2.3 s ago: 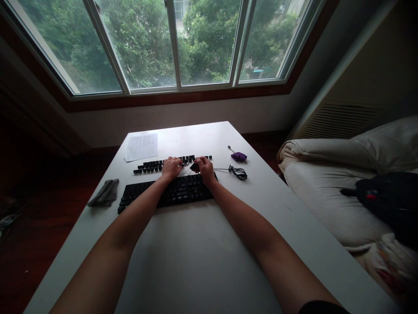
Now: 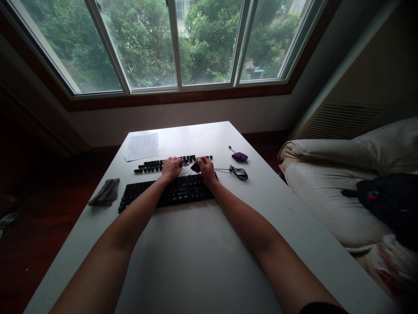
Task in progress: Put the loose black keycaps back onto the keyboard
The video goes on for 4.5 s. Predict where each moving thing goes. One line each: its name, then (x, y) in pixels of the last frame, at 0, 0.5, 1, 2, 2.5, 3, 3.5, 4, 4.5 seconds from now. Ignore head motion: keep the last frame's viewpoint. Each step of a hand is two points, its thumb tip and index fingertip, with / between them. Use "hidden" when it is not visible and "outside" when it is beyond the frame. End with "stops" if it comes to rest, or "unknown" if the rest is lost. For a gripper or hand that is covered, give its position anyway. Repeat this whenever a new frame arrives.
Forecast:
black keycap puller with wire loops: (195, 167) (195, 166) (186, 167) (183, 175) (191, 170) (192, 172) (190, 172) (183, 179) (185, 175)
left hand: (180, 168)/(184, 162) (179, 171)/(181, 168) (178, 185)/(180, 182) (177, 184)/(179, 182) (177, 186)/(180, 183) (180, 189)/(182, 184) stops
right hand: (198, 158)/(197, 162) (199, 156)/(198, 161) (188, 164)/(189, 162) (183, 179)/(180, 179) (191, 176)/(186, 175) (192, 174)/(189, 173) (191, 174)/(188, 174) (180, 182)/(179, 182) (183, 180)/(184, 181)

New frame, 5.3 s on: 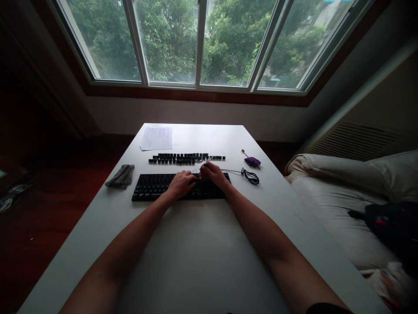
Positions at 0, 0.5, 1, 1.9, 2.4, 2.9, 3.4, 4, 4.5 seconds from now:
black keycap: hidden hidden (203, 176) (190, 170) (192, 171) stops
left hand: (196, 183)/(195, 182) (200, 183)/(196, 182) (201, 184)/(202, 180) (189, 167)/(192, 168) (191, 168)/(194, 170) (193, 169)/(192, 171) stops
right hand: (201, 170)/(200, 173) (206, 164)/(205, 167) (212, 160)/(209, 164) (206, 164)/(205, 168) (198, 171)/(199, 170) (195, 175)/(196, 171) (197, 174)/(196, 170) (196, 177)/(194, 171) (195, 177)/(198, 172)

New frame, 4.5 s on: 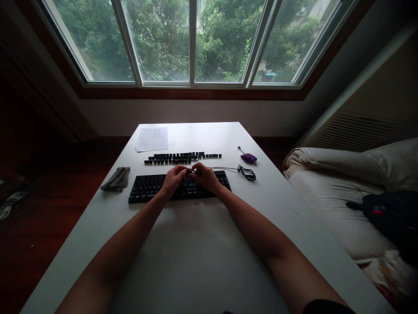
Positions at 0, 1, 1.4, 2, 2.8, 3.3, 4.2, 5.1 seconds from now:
black keycap puller with wire loops: (196, 171) (196, 173) (197, 171) (196, 172) (197, 172) (197, 172) (197, 172) (203, 162)
black keycap: (189, 171) (188, 171) (189, 170) (187, 171) (189, 172) (189, 172) (189, 172) (197, 161)
left hand: (187, 171)/(188, 169) (188, 172)/(186, 171) (187, 172)/(188, 169) (186, 172)/(185, 169) (188, 174)/(187, 170) (188, 173)/(187, 169) (187, 173)/(186, 170) (196, 186)/(197, 184)
right hand: (191, 176)/(193, 171) (190, 176)/(192, 174) (192, 173)/(191, 168) (191, 176)/(190, 171) (192, 176)/(191, 171) (192, 175)/(191, 170) (192, 175)/(191, 171) (199, 163)/(199, 160)

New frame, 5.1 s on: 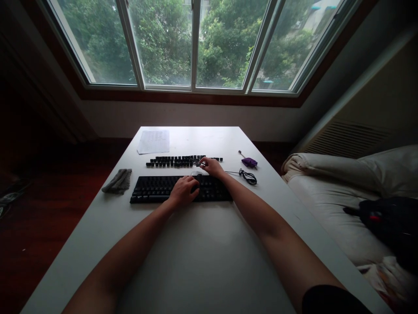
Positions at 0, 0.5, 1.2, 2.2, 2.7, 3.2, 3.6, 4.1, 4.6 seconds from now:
black keycap puller with wire loops: (205, 166) (203, 165) (202, 165) (207, 168) (203, 170) (204, 176) (207, 174) (214, 173) (209, 177)
black keycap: hidden hidden hidden hidden hidden hidden hidden (210, 175) (203, 179)
right hand: (201, 167)/(201, 163) (198, 166)/(198, 163) (197, 166)/(196, 161) (205, 169)/(204, 166) (200, 172)/(201, 170) (203, 179)/(202, 177) (205, 173)/(203, 176) (215, 168)/(213, 172) (212, 174)/(208, 176)

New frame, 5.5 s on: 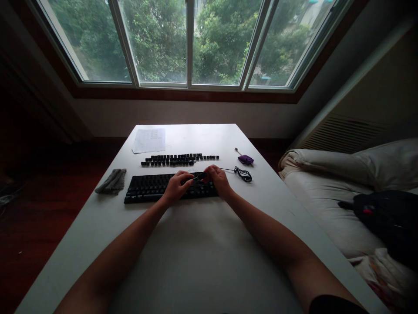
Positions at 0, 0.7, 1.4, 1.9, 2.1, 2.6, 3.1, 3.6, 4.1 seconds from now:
black keycap puller with wire loops: (204, 177) (200, 178) (199, 179) (203, 177) (207, 169) (202, 163) (202, 163) (207, 160) (206, 167)
black keycap: (195, 178) (194, 176) (195, 177) (201, 175) (202, 167) (196, 161) stops
left hand: (192, 180)/(195, 177) (193, 181)/(192, 173) (194, 183)/(194, 177) (192, 182)/(194, 179) (194, 186)/(197, 185) (196, 189)/(200, 189) stops
right hand: (209, 167)/(206, 172) (198, 180)/(198, 178) (198, 184)/(196, 178) (202, 178)/(201, 173) (204, 170)/(203, 166) (199, 164)/(198, 160) (198, 165)/(197, 160) (204, 154)/(201, 158) (205, 161)/(202, 163)

